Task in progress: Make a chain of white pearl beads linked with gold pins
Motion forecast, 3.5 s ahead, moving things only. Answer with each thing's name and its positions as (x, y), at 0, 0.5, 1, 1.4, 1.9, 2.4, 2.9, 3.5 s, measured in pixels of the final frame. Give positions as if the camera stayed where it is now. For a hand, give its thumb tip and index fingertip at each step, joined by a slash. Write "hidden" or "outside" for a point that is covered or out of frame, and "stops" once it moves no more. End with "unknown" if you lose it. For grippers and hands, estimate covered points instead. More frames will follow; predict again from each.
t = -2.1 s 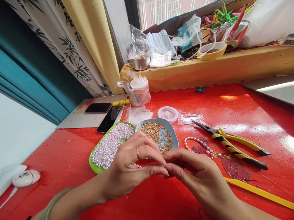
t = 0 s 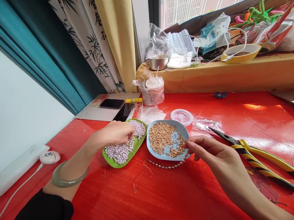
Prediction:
pearl and gold bead strand: (169, 167) (170, 167) (172, 167) (171, 168) (171, 168) (172, 169) (177, 175) (177, 175)
small gold bead: hidden hidden hidden hidden hidden (167, 143) (175, 153) (176, 156)
left hand: (127, 141)/(129, 142) (151, 137)/(152, 138) (158, 136)/(160, 137) (157, 142)/(157, 146) (160, 144)/(159, 148) (166, 143)/(165, 143) (176, 156)/(172, 150) (177, 159)/(173, 155)
right hand: (185, 143)/(185, 146) (187, 141)/(186, 146) (187, 141)/(186, 145) (187, 142)/(185, 146) (187, 142)/(184, 146) (185, 147)/(183, 151) (184, 167)/(189, 179) (184, 167)/(189, 181)

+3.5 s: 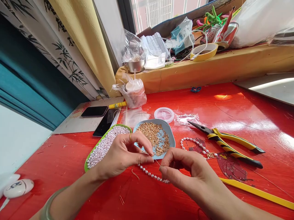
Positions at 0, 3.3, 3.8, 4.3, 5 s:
pearl and gold bead strand: (154, 177) (151, 167) (149, 168) (148, 169) (154, 175)
left hand: (155, 160)/(149, 157) (110, 212)/(119, 207) (121, 147)/(126, 144) (120, 142)/(125, 144) (151, 162)/(148, 159)
right hand: (161, 166)/(166, 180) (165, 146)/(163, 152) (163, 143)/(163, 148) (162, 144)/(163, 149) (162, 169)/(165, 186)

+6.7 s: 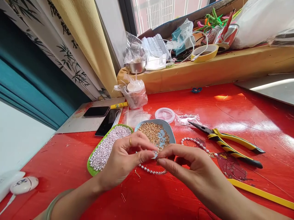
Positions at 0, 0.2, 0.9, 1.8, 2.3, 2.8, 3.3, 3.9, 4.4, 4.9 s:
pearl and gold bead strand: (154, 172) (152, 170) (154, 158) (148, 155) (144, 160) (146, 154) (148, 164) (137, 169) (141, 178) (134, 182)
left hand: (155, 151)/(159, 148) (154, 143)/(165, 143) (155, 134)/(153, 136) (122, 104)/(119, 109) (109, 101)/(104, 107) (106, 107)/(105, 110) (132, 128)/(121, 136) (104, 117)/(97, 117) (126, 124)/(124, 130) (122, 121)/(118, 120)
right hand: (157, 158)/(157, 167) (161, 150)/(160, 159) (165, 137)/(152, 145) (157, 164)/(145, 192) (159, 176)/(144, 210) (160, 176)/(151, 199) (153, 161)/(159, 177) (151, 192)/(148, 194) (147, 205)/(136, 198) outside/(139, 210)

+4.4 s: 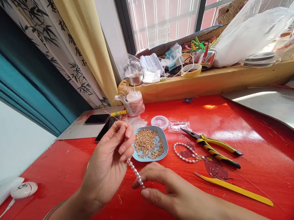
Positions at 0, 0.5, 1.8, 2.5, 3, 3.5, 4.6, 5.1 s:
pearl and gold bead strand: (135, 170) (129, 172) (132, 161) (138, 156) (140, 153) (141, 155) (144, 155) (146, 157)
left hand: (124, 128)/(123, 131) (122, 126)/(119, 124) (118, 122)/(113, 120) (123, 125)/(119, 123) (124, 125)/(121, 125) (123, 124)/(121, 124) (127, 127)/(126, 127) (132, 130)/(129, 131)
right hand: (139, 194)/(131, 191) (136, 200)/(133, 197) (144, 175)/(135, 186) (152, 169)/(144, 176) (153, 165)/(151, 175) (154, 161)/(143, 175) (155, 159)/(155, 179) (157, 161)/(160, 181)

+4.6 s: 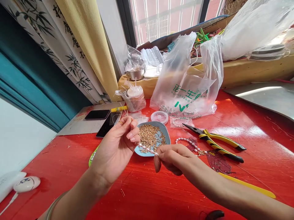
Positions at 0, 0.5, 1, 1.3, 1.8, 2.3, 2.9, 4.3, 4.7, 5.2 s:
pearl and gold bead strand: (148, 149) (151, 152) (153, 156) (152, 161) (154, 161) (154, 163) (156, 158) (159, 153) (159, 148) (163, 148)
left hand: (130, 121)/(129, 121) (135, 124)/(132, 125) (138, 127)/(136, 128) (139, 127)/(138, 129) (144, 130)/(141, 132) (146, 131)/(145, 133) (145, 131)/(147, 138) (151, 135)/(150, 141) (150, 135)/(150, 139) (151, 136)/(153, 138)
right hand: (159, 153)/(160, 173) (161, 155)/(165, 175) (162, 160)/(162, 177) (160, 165)/(163, 184) (162, 163)/(163, 182) (161, 164)/(160, 180) (161, 163)/(157, 175) (164, 157)/(165, 173) (160, 148)/(165, 168) (165, 150)/(171, 165)

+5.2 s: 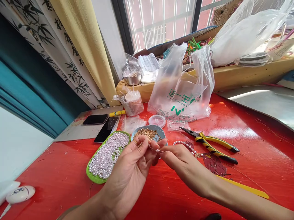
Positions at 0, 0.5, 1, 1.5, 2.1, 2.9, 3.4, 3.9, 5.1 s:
pearl and gold bead strand: (159, 152) (178, 174) (156, 146) (163, 153) (155, 159) (157, 166) (161, 168) (162, 164) (165, 162)
left hand: (148, 140)/(149, 142) (147, 137)/(147, 140) (150, 139)/(151, 142) (153, 141)/(152, 142) (157, 137)/(153, 145) (157, 149)/(158, 153) (141, 129)/(140, 133) (142, 143)/(146, 144) (138, 140)/(145, 146)
right hand: (161, 154)/(167, 168) (160, 149)/(156, 163) (156, 149)/(158, 162) (166, 155)/(160, 166) (155, 151)/(148, 155) (149, 154)/(153, 160) (148, 153)/(156, 159) (152, 144)/(156, 150) (155, 141)/(158, 145)

